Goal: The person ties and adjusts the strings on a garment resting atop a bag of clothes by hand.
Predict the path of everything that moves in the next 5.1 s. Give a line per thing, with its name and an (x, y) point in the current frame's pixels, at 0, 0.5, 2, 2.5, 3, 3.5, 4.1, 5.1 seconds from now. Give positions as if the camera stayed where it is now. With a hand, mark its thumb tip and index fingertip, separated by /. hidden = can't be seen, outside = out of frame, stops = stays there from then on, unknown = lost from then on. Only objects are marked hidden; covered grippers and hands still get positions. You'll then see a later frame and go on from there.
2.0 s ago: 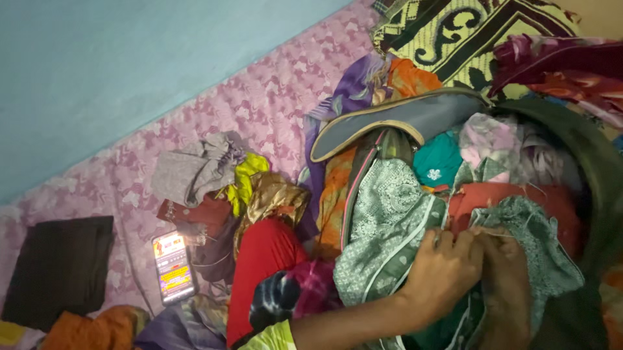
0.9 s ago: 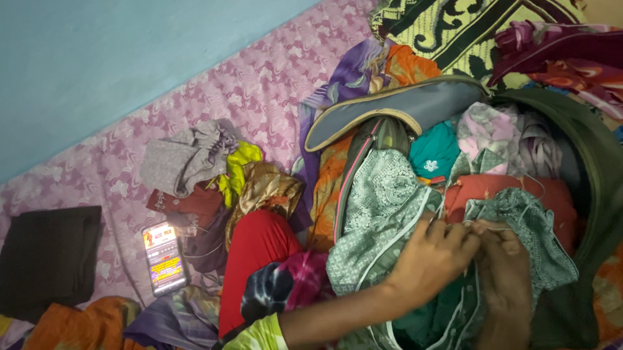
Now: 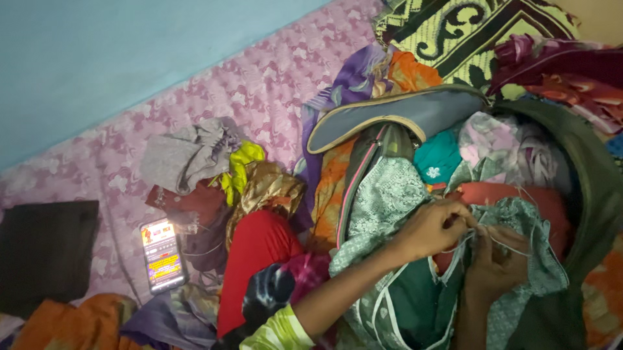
green patterned blouse with white tie strings: (440, 270) (439, 271) (437, 266) (441, 266) (437, 266) (438, 265) (443, 262) (458, 267)
left hand: (464, 222)/(469, 222) (474, 230)/(484, 225) (474, 211)/(480, 213) (463, 187)/(474, 184) (454, 172)/(459, 168) (464, 216)/(478, 203) (437, 147)/(438, 131) (474, 204)/(469, 198)
right hand: (481, 228)/(491, 231) (479, 229)/(496, 234) (473, 229)/(483, 229) (475, 226)/(482, 226) (477, 228)/(483, 227) (533, 237)/(527, 231) (569, 246)/(550, 226) (530, 192)/(549, 159)

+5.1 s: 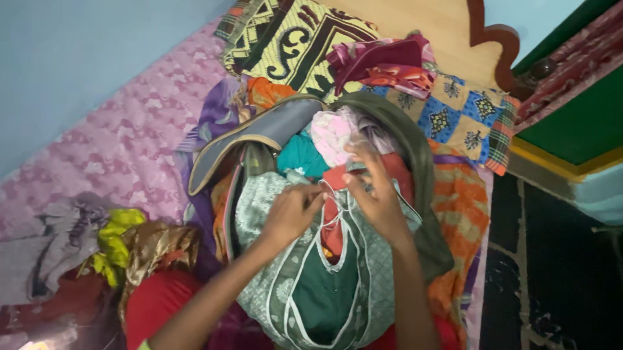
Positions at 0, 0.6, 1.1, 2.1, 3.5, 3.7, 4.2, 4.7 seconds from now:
left hand: (324, 200)/(322, 195) (311, 205)/(317, 190) (306, 207)/(315, 192) (329, 209)/(340, 198) (324, 306)/(322, 283) (313, 295)/(314, 277) (341, 212)/(344, 201) (334, 209)/(327, 205)
right hand: (346, 179)/(350, 149) (340, 207)/(340, 206) (344, 205)/(337, 202) (346, 212)/(339, 210) (350, 212)/(348, 205) (350, 210)/(351, 204) (353, 215)/(353, 208) (342, 215)/(347, 211)

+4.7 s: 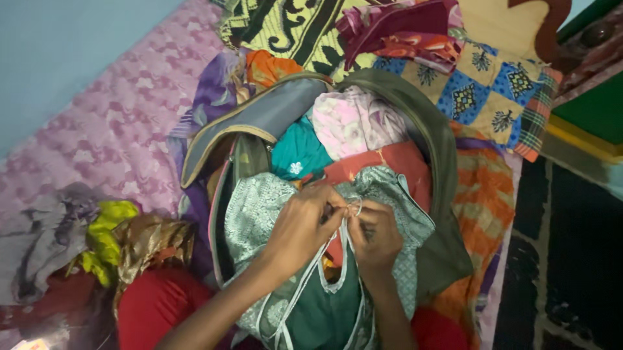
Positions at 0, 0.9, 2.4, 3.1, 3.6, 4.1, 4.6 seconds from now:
left hand: (341, 211)/(334, 206) (333, 237)/(334, 229) (328, 231)/(335, 221) (333, 213)/(341, 211) (321, 202)/(324, 198) (308, 191)/(304, 187) (303, 186)/(303, 181)
right hand: (351, 214)/(357, 211) (342, 232)/(351, 229) (347, 231)/(353, 230) (340, 232)/(346, 228) (339, 230)/(345, 224) (345, 233)/(351, 231) (350, 231)/(353, 226)

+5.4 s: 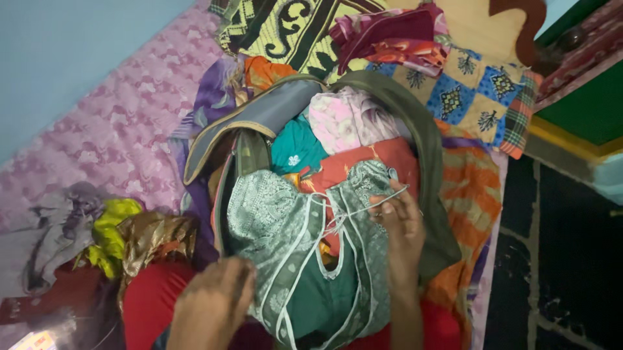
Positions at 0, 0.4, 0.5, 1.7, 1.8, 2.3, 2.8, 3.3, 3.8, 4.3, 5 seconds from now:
left hand: (250, 279)/(244, 268) (250, 217)/(272, 188) (265, 204)/(282, 178) (310, 141)/(307, 132) (319, 138)/(315, 133) (363, 158)/(356, 149) (322, 234)/(309, 230) (329, 228)/(328, 221) (339, 224)/(331, 217) (343, 225)/(339, 215) (345, 219)/(338, 216)
right hand: (388, 205)/(392, 184) (321, 196)/(318, 176) (312, 202)/(310, 182) (338, 221)/(333, 218) (336, 223)/(328, 219) (334, 232)/(329, 226) (332, 231)/(326, 224) (335, 235)/(344, 226) (346, 222)/(345, 210) (353, 227)/(358, 219) (344, 227)/(360, 218)

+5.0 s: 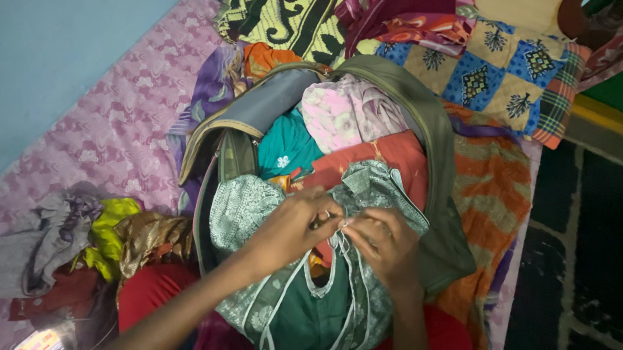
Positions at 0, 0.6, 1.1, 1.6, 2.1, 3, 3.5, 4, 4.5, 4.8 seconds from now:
green patterned blouse with white tie strings: (317, 268) (317, 270) (319, 268) (322, 265) (322, 264) (318, 255) (319, 261) (325, 263) stops
left hand: (342, 221)/(336, 217) (351, 232)/(346, 228) (337, 209)/(333, 204) (333, 206)/(327, 199) (247, 216)/(266, 193) (231, 177)/(245, 149) (232, 183)/(232, 174) (298, 213)/(287, 211) (310, 196)/(306, 188) (318, 202)/(317, 196)
right hand: (343, 228)/(360, 219) (359, 232)/(362, 227) (366, 233)/(369, 228) (375, 232)/(375, 228) (367, 222)/(362, 201) (339, 156)/(338, 135) (310, 213)/(322, 207) (318, 206)/(320, 197) (329, 214)/(327, 210) (331, 218)/(329, 214)

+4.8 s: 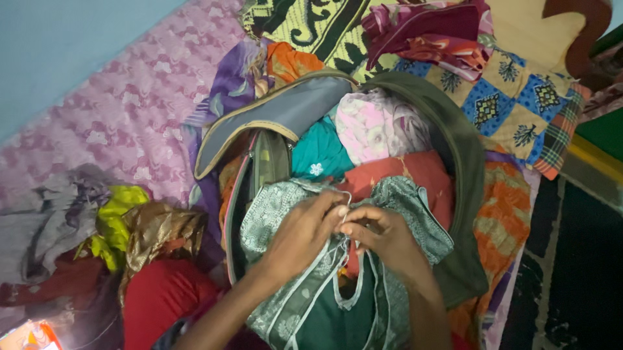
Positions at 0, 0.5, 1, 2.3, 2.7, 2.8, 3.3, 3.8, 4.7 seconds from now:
left hand: (341, 211)/(339, 205) (342, 229)/(339, 222) (349, 235)/(349, 226) (350, 232)/(354, 234) (356, 235)/(360, 235) (362, 237)/(365, 237) (358, 228)/(355, 223) (358, 227)/(358, 223) (325, 206)/(324, 200)
right hand: (346, 227)/(343, 223) (353, 222)/(357, 217) (360, 227)/(365, 226) (377, 244)/(359, 230) (374, 242)/(368, 232) (370, 235)/(374, 227) (363, 229)/(367, 232) (390, 227)/(391, 224) (392, 265)/(397, 260)

